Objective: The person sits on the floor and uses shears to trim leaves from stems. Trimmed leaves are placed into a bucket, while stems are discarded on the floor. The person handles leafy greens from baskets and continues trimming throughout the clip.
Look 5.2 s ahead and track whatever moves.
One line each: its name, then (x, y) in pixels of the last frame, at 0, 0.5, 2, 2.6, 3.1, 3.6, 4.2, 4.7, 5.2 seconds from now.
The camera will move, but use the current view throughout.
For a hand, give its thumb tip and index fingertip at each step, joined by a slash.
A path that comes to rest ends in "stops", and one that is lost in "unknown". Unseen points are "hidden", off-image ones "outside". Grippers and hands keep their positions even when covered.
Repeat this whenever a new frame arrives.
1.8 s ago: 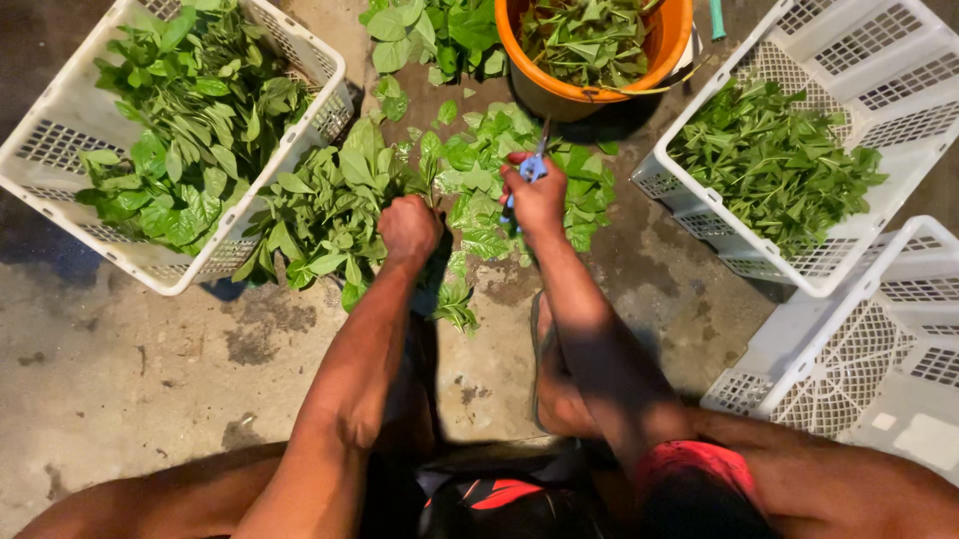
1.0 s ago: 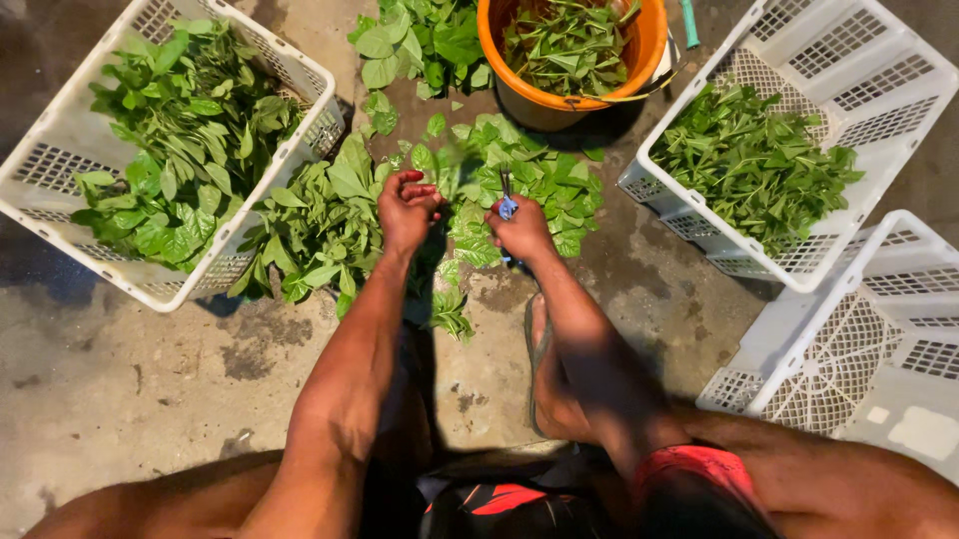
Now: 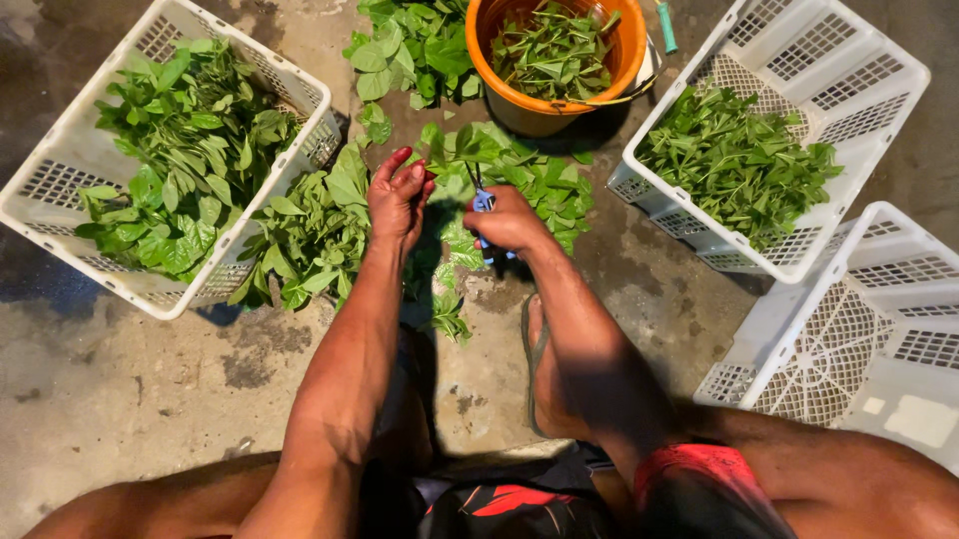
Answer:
blue-handled shears: (482, 201) (506, 186) (511, 175) (530, 177) (490, 203) (535, 195) (514, 200) (570, 124) (535, 156)
leafy green sprig: (450, 157) (453, 156) (464, 170) (459, 173) (467, 179) (473, 180) (475, 198) (557, 81) hidden
left hand: (419, 170)/(407, 151) (419, 169)/(409, 151) (431, 176)/(431, 169) (429, 168)/(419, 162) (434, 175)/(429, 173) (448, 188)/(440, 186) (452, 206)/(444, 202) (401, 196)/(385, 212) (354, 195)/(351, 205)
right hand: (464, 219)/(467, 215) (500, 213)/(506, 192) (518, 190)/(515, 175) (500, 171)/(510, 171) (487, 214)/(489, 187) (505, 194)/(523, 173) (489, 203)/(493, 189) (553, 107)/(561, 100) (507, 149)/(513, 141)

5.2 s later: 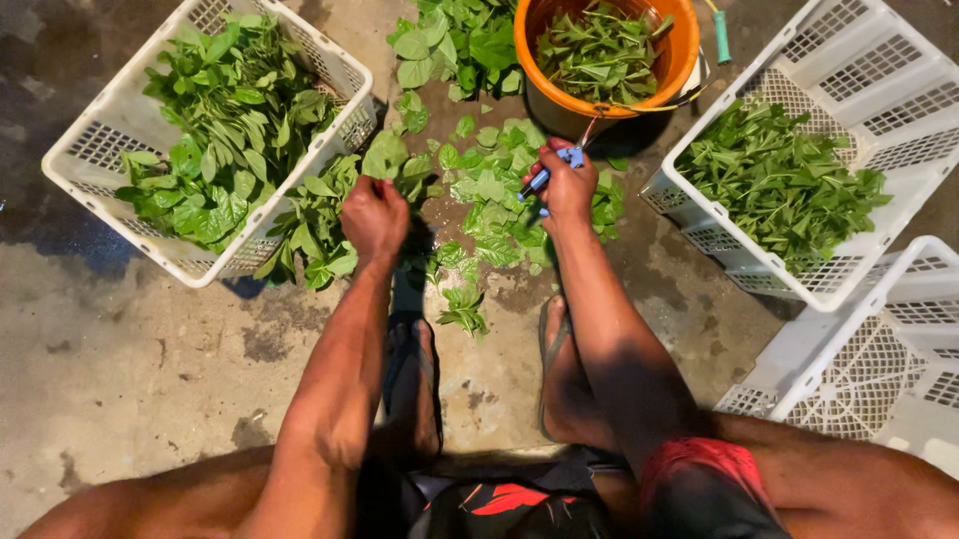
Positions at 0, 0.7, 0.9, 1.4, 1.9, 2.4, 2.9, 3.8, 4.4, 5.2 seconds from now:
blue-handled shears: (569, 157) (508, 202) (489, 206) (498, 195) (503, 197) (510, 192) (525, 188) (523, 187) (528, 200) (601, 123)
long-leaved green sprig: (384, 160) (390, 108) (422, 124) (467, 149) (473, 152) (478, 148) (488, 153) (495, 171) (495, 190) (589, 90)
left hand: (387, 182)/(383, 191) (364, 152)/(369, 155) (390, 151)/(399, 162) (425, 159)/(431, 165) (432, 160)/(436, 170) (437, 171)/(440, 174) (445, 168)/(446, 181) (465, 188)/(460, 197) (474, 197)/(472, 212) (409, 220)/(376, 212)
right hand: (542, 148)/(549, 140) (491, 214)/(495, 202) (476, 228)/(485, 210) (481, 214)/(490, 211) (487, 218)/(499, 202) (503, 223)/(513, 191) (526, 214)/(528, 198) (523, 216)/(517, 183) (496, 203)/(507, 199) (571, 113)/(575, 115)

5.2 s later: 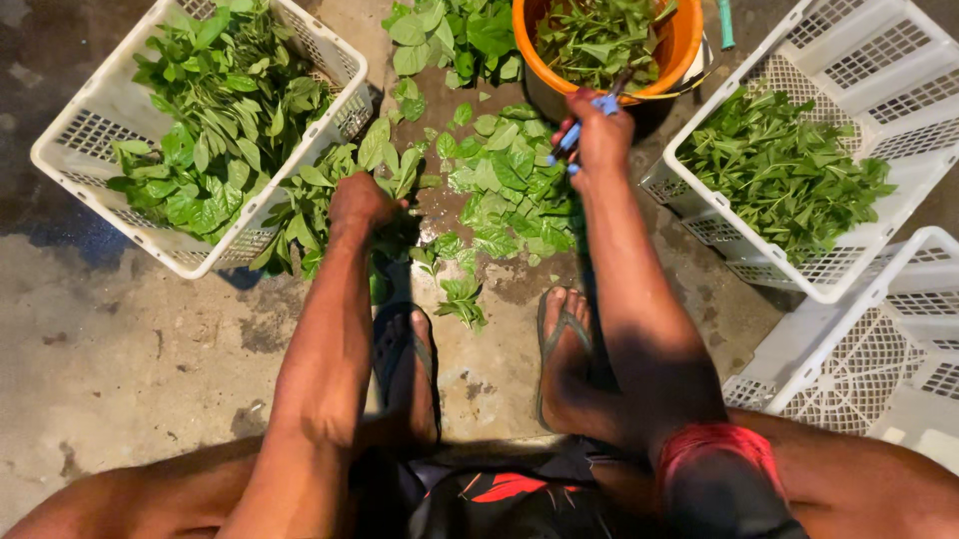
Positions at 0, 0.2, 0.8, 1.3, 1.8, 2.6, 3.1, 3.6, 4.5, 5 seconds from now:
blue-handled shears: (602, 106) (542, 155) (505, 181) (509, 190) (512, 171) (538, 160) (542, 156) (538, 166) (551, 166) (524, 181)
broad-leaved green sprig: (381, 157) (379, 158) (395, 116) (416, 118) (452, 94) (493, 120) (494, 141) (494, 146) (491, 159) (485, 148)
left hand: (405, 208)/(372, 200) (387, 210)/(366, 198) (364, 163)/(367, 163) (393, 157)/(401, 162) (439, 149)/(441, 141) (463, 171)/(471, 154) (459, 173)/(465, 167) (466, 173)/(475, 170) (464, 185)/(470, 189) (464, 180)/(473, 171)
right hand: (572, 96)/(576, 97) (512, 153)/(515, 149) (479, 187)/(483, 182) (488, 201)/(493, 195) (500, 182)/(506, 173) (523, 165)/(540, 171) (526, 168)/(545, 158) (526, 188)/(542, 169) (545, 198)/(550, 168) (505, 197)/(512, 180)

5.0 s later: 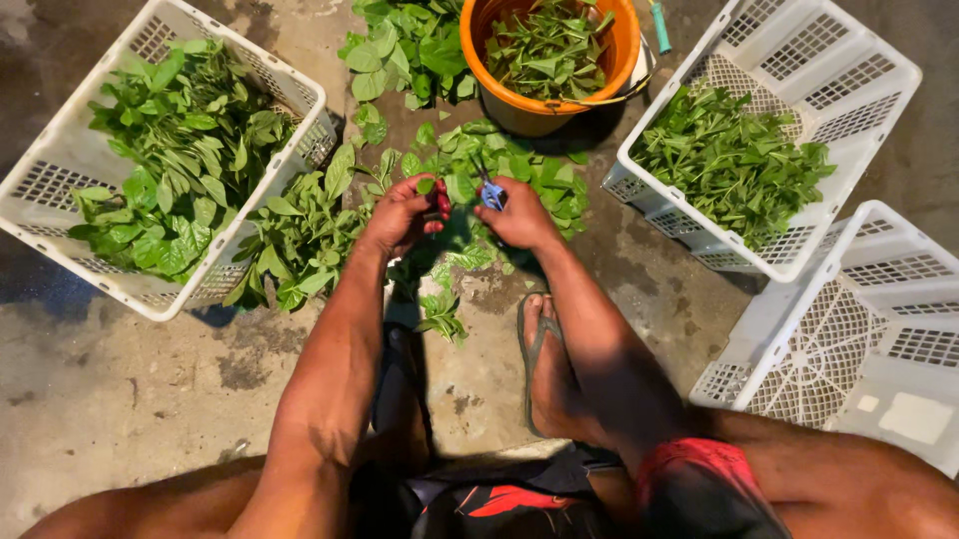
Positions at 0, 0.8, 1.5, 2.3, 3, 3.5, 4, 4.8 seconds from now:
blue-handled shears: (491, 193) (587, 94) (498, 195) (483, 214) (498, 184) (503, 193) (510, 190) (552, 142)
broad-leaved green sprig: (451, 165) (558, 61) hidden hidden hidden hidden hidden hidden
small green sprig: (381, 174) (381, 174) (384, 173) (407, 155) (454, 178) (457, 197) (467, 213) hidden
left hand: (433, 197)/(441, 187) (428, 208)/(419, 217) (395, 206)/(385, 213) (398, 187)/(395, 189) (444, 193)/(442, 193) (439, 200)/(439, 198) (451, 229)/(450, 224) (394, 254)/(386, 252)
right hand: (474, 210)/(480, 193) (552, 86)/(557, 82) (468, 199)/(471, 192) (462, 225)/(469, 219) (485, 187)/(502, 177) (495, 215)/(502, 191) (493, 205)/(494, 203) (526, 141)/(525, 140)

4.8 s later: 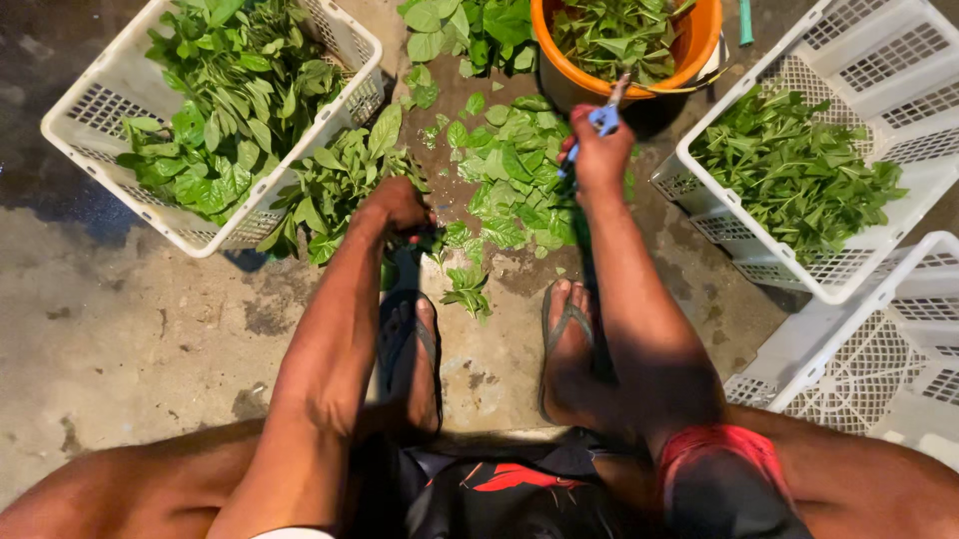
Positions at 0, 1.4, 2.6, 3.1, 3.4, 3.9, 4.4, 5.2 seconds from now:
blue-handled shears: (604, 118) (459, 220) (484, 195) (507, 160) (530, 156) (528, 166) (540, 165) (498, 178)
thin leafy green sprig: hidden (348, 207) (435, 112) (475, 130) (479, 129) (482, 139) (475, 141) (481, 147)
left hand: (426, 217)/(418, 214) (359, 218)/(342, 221) (409, 144)/(414, 138) (449, 130)/(450, 143) (446, 142)/(448, 147) (452, 150)/(452, 158) (448, 130)/(450, 141) (461, 146)/(467, 152)
right hand: (577, 114)/(576, 112) (447, 237)/(450, 225) (471, 211)/(476, 191) (488, 181)/(493, 169) (520, 180)/(530, 160) (530, 197)/(528, 161) (528, 192)/(534, 173) (480, 192)/(482, 187)

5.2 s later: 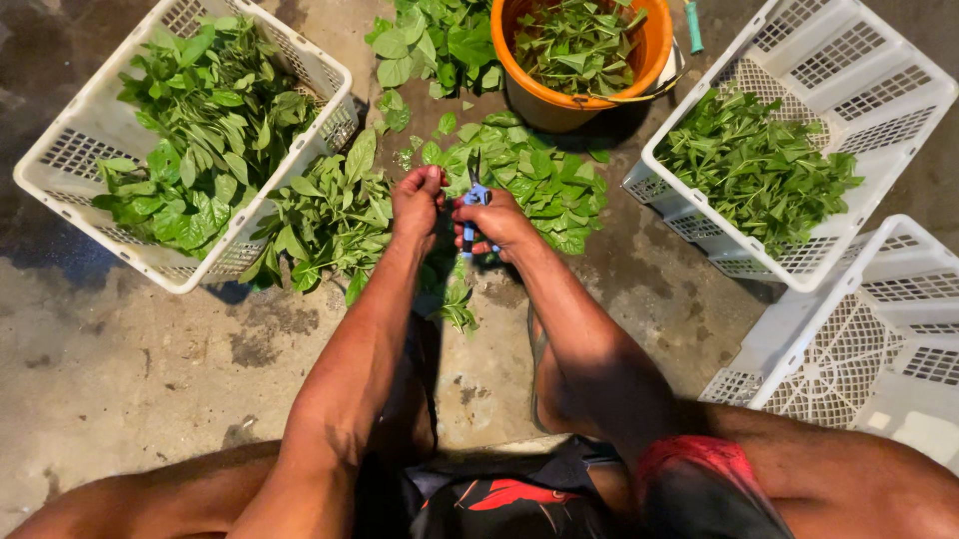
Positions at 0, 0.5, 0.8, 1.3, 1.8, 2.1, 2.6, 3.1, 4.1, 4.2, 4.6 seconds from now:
blue-handled shears: (475, 198) (504, 197) (505, 183) (590, 96) (521, 171) (514, 177) (477, 203) (480, 190) (498, 185) stops
thin leafy green sprig: (457, 168) (472, 188) (476, 187) (568, 69) hidden hidden hidden hidden hidden hidden hidden
round-leaved green sprig: hidden hidden hidden (421, 253) (420, 253) (437, 219) (434, 136) (451, 144) (450, 150) (453, 150) (460, 156)
left hand: (436, 168)/(443, 173) (463, 193)/(472, 208) (467, 198)/(473, 209) (386, 232)/(391, 221) (389, 238)/(388, 239) (408, 217)/(402, 204) (420, 156)/(412, 150) (435, 159)/(428, 149) (431, 165)/(431, 155) (433, 169)/(431, 160) (440, 174)/(443, 162)
right hand: (458, 212)/(460, 207) (474, 204)/(475, 197) (473, 187)/(481, 192) (557, 85)/(563, 83) (491, 173)/(494, 169) (487, 182)/(489, 178) (463, 220)/(468, 202) (466, 207)/(472, 196) (493, 216)/(496, 192) stops

